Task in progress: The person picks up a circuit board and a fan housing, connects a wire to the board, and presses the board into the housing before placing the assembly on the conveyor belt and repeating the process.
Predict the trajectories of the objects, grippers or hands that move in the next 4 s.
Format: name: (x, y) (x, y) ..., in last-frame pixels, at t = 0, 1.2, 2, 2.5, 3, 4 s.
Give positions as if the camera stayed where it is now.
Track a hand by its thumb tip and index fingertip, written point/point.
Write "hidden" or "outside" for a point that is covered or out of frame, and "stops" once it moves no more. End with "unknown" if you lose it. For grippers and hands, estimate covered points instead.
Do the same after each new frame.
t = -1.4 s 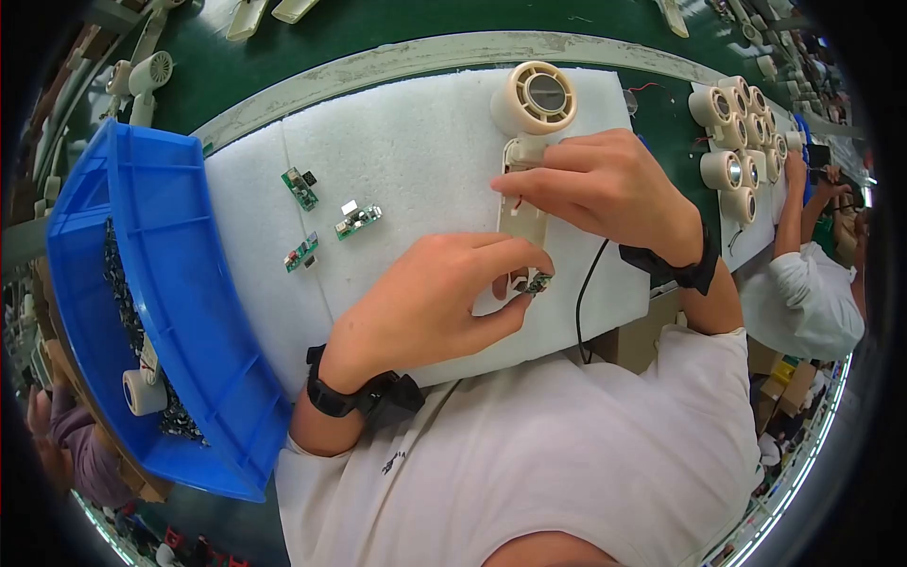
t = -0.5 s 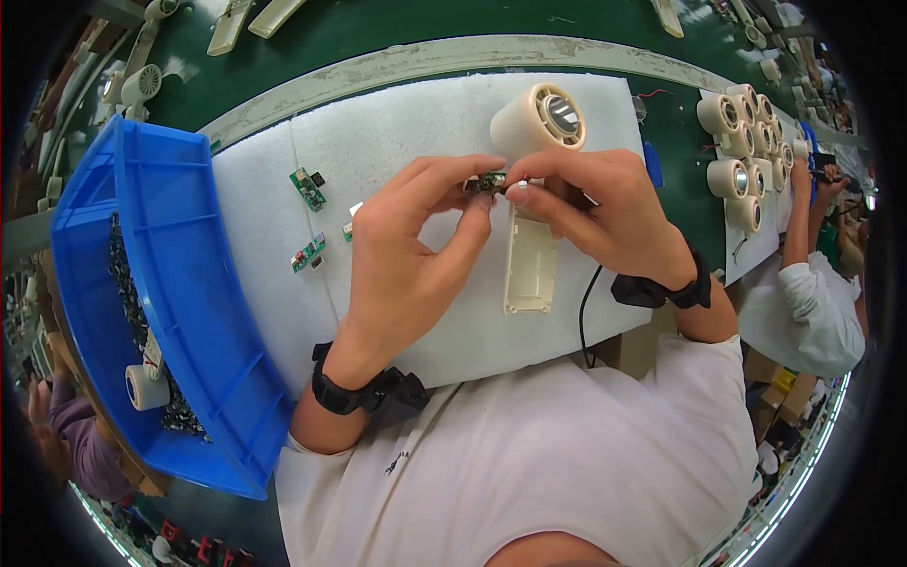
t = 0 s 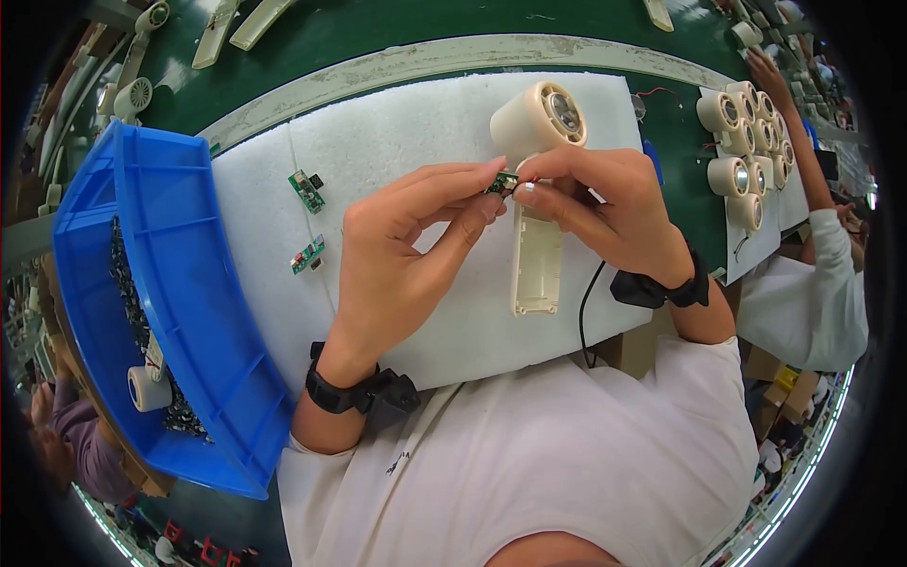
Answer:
cream handheld fan housing: (537, 191) (559, 211) (552, 211) (548, 210) (539, 204) (535, 205)
small green circuit board: (502, 184) (511, 206) (508, 203) (508, 199) (504, 186) (519, 190)
left hand: (483, 209)/(500, 164) (496, 222)/(516, 182) (495, 212)/(513, 183) (498, 210)/(511, 176) (489, 202)/(503, 162) (489, 215)/(513, 170)
right hand: (524, 196)/(522, 181) (542, 213)/(542, 197) (529, 207)/(538, 188) (529, 205)/(534, 178) (562, 218)/(539, 211) (547, 201)/(540, 190)

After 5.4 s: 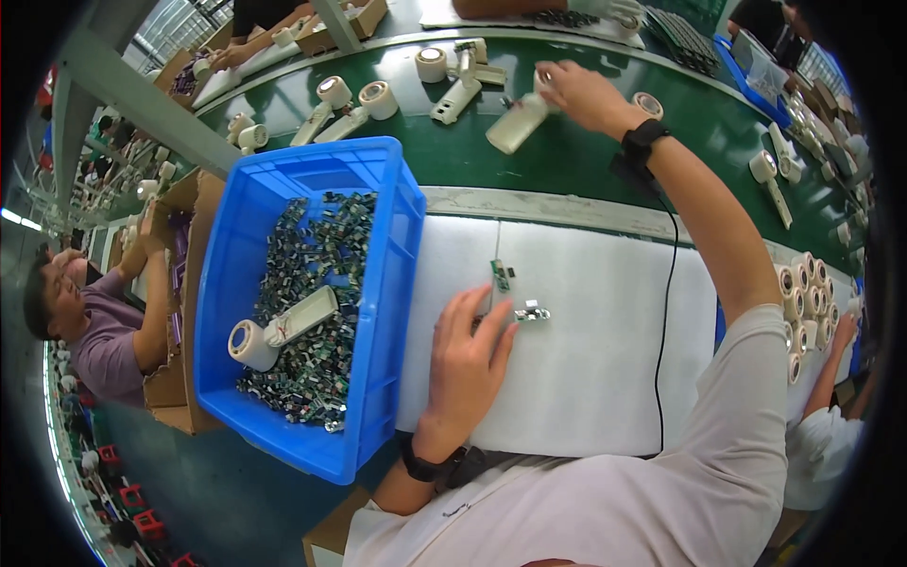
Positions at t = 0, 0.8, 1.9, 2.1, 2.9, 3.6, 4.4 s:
cream handheld fan housing: (530, 111) hidden (440, 128) stops
cream handheld fan housing: (359, 115) (313, 131) (303, 105) (363, 23) (619, 348) (629, 342) (630, 346)
small green circuit board: hidden hidden hidden hidden (506, 340) (594, 358) (599, 347)
left hand: (505, 332)/(504, 301) (527, 338)/(525, 317) (525, 338)/(522, 316) (524, 336)/(520, 312) (542, 401)/(554, 378) (596, 395)/(611, 370) (594, 384)/(612, 359)
right hand: (545, 97)/(539, 74) (323, 128)/(314, 127) (304, 95)/(296, 86) (398, 10)/(392, 1) (623, 387)/(645, 406) (622, 376)/(613, 356) (616, 366)/(613, 352)

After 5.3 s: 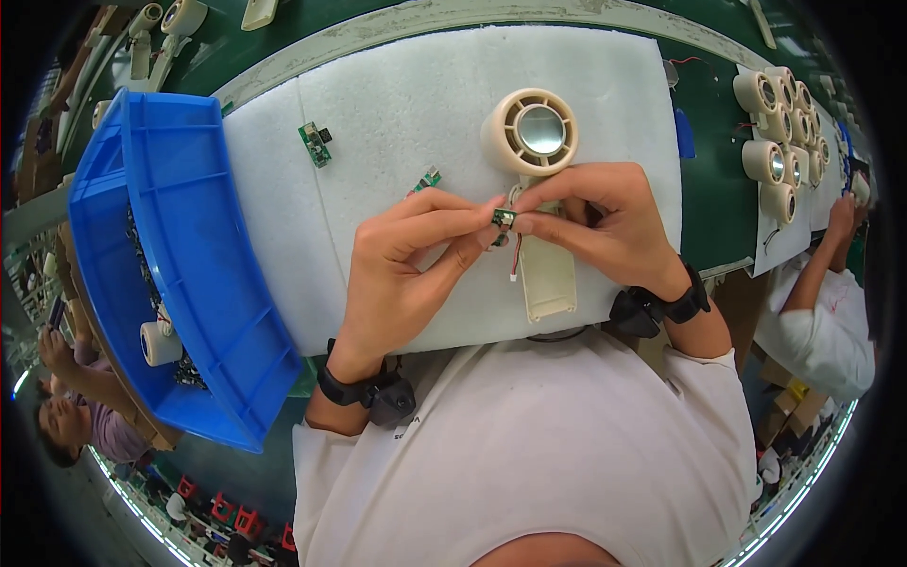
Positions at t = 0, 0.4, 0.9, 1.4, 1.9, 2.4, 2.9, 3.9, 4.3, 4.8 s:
cream handheld fan housing: (539, 198) (537, 194) (538, 193) (540, 187) (535, 182) (522, 178) (449, 61) outside stops
cream handheld fan housing: (259, 13) (259, 13) (259, 13) (259, 13) (259, 13) (259, 13) (259, 13) hidden (461, 127) (535, 141)
small green circuit board: (502, 224) (493, 211) (499, 212) (505, 209) (512, 207) (502, 192) (436, 103) hidden hidden hidden
small green circuit board: (315, 143) (315, 143) (315, 143) (315, 143) (315, 143) (315, 143) (315, 143) (320, 158) (365, 180) (527, 276)
left hand: (485, 243)/(500, 203) (479, 222)/(492, 184) (487, 226)/(498, 188) unknown
right hand: (524, 230)/(519, 209) (534, 229)/(526, 206) (533, 217)/(537, 203) (532, 205)/(535, 191) (528, 220)/(540, 182) (516, 214)/(532, 183) (434, 34)/outside unknown

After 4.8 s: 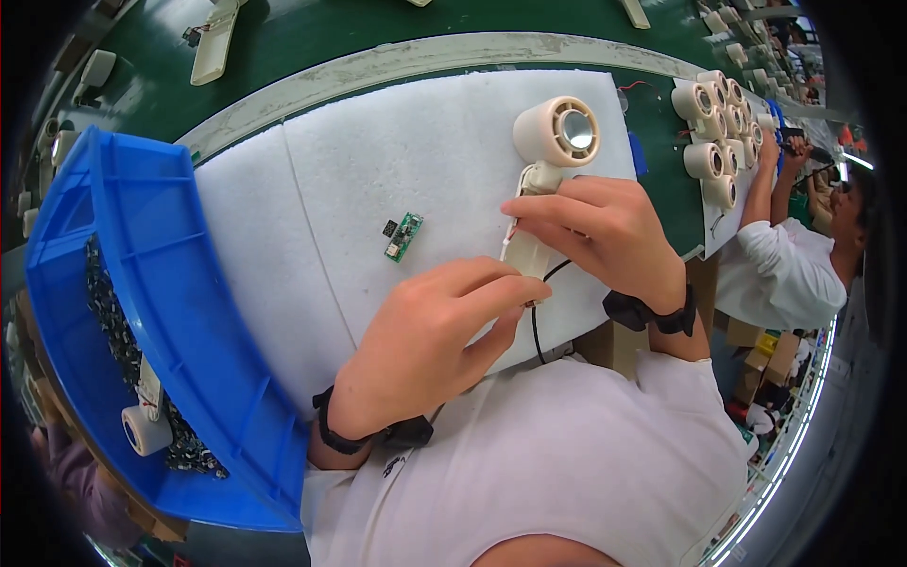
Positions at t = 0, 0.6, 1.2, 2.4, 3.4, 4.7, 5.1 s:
cream handheld fan housing: (541, 184) (537, 190) (529, 197) (536, 214) (522, 212) (525, 215) (528, 218)
small green circuit board: (533, 301) (512, 278) (521, 285) (506, 225) (497, 196) (505, 215) (508, 220)
left hand: (503, 315)/(537, 289) (498, 292)/(527, 267) (498, 300)/(526, 269) (482, 245)/(494, 209) (473, 222)/(484, 180) (479, 236)/(497, 196) (485, 244)/(500, 200)
right hand: (537, 229)/(512, 205) (524, 219)/(514, 197) (514, 220)/(505, 202) (524, 230)/(521, 218) (531, 235)/(520, 212) (525, 223)/(526, 212) (526, 224)/(527, 213)

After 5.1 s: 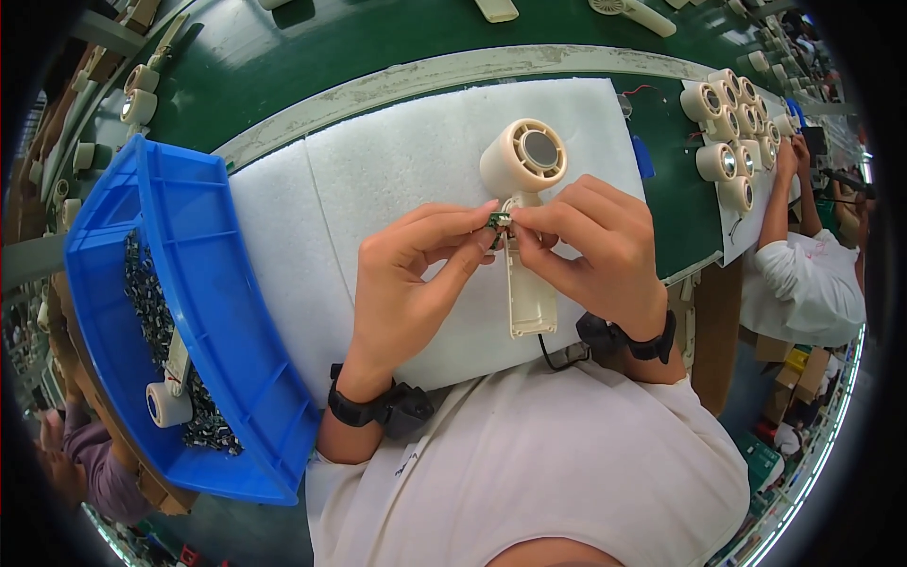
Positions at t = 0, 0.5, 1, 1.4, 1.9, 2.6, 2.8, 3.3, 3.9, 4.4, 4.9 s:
cream handheld fan housing: (526, 220) (533, 223) (518, 216) (503, 215) (503, 213) (482, 191) (479, 133) outside hidden hidden hidden
cream handheld fan housing: hidden hidden hidden hidden hidden (184, 35) (184, 35) (184, 35) (178, 7) (578, 140) (548, 191)
small green circuit board: (499, 220) (514, 229) (500, 213) (481, 204) (468, 202) (466, 180) (445, 133) hidden hidden hidden hidden
small green circuit board: (410, 230) (410, 230) (410, 230) (410, 230) (410, 230) (410, 230) (410, 230) hidden hidden (375, 228) (453, 236)
left hand: (485, 244)/(497, 203) (483, 249)/(512, 217) (474, 243)/(498, 203) (462, 232)/(473, 192) (454, 224)/(455, 185) (450, 206)/(443, 167) (435, 192)/(418, 156) (434, 212)/(428, 208) (444, 218)/(440, 203) (417, 244)/(413, 206) (459, 252)/(467, 229)
right hand: (526, 226)/(522, 215) (534, 232)/(525, 217) (510, 230)/(504, 214) (491, 221)/(491, 204) (487, 216)/(496, 194) (502, 151)/(495, 116) (473, 83)/(454, 54) (222, 28)/(214, 4) (189, 13)/outside (588, 48)/(567, 69) (552, 237)/(524, 195)

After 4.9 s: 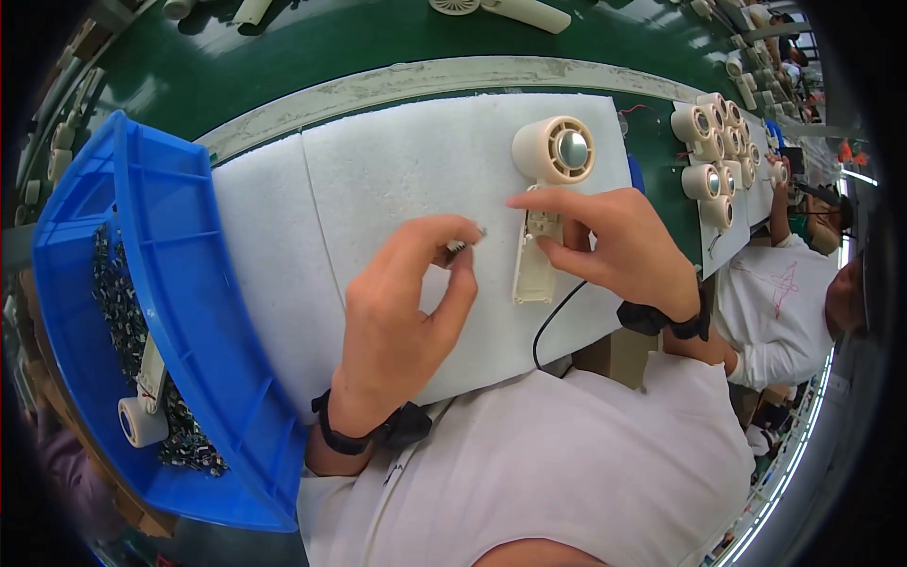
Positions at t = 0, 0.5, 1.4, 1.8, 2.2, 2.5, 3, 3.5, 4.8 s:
cream handheld fan housing: (544, 201) (539, 198) (526, 224) (521, 227) (524, 233) (523, 237) (524, 246) (508, 231) (513, 225)
small green circuit board: (459, 244) hidden hidden (448, 227) (475, 229) (483, 234) (495, 260) (481, 235) (501, 227)
left hand: (460, 260)/(472, 237) (515, 310)/(522, 301) (504, 328)/(514, 318) (459, 252)/(456, 219) (463, 246)/(471, 204) (472, 255)/(482, 214) (471, 272)/(494, 230) (464, 257)/(479, 217) (471, 248)/(493, 213)
right hand: (549, 247)/(523, 204) (531, 241)/(512, 226) (512, 264)/(491, 240) (503, 243)/(496, 230) (510, 237)/(502, 228) (511, 241)/(504, 233) (512, 258)/(507, 243) (500, 244)/(491, 224) (516, 235)/(509, 220)

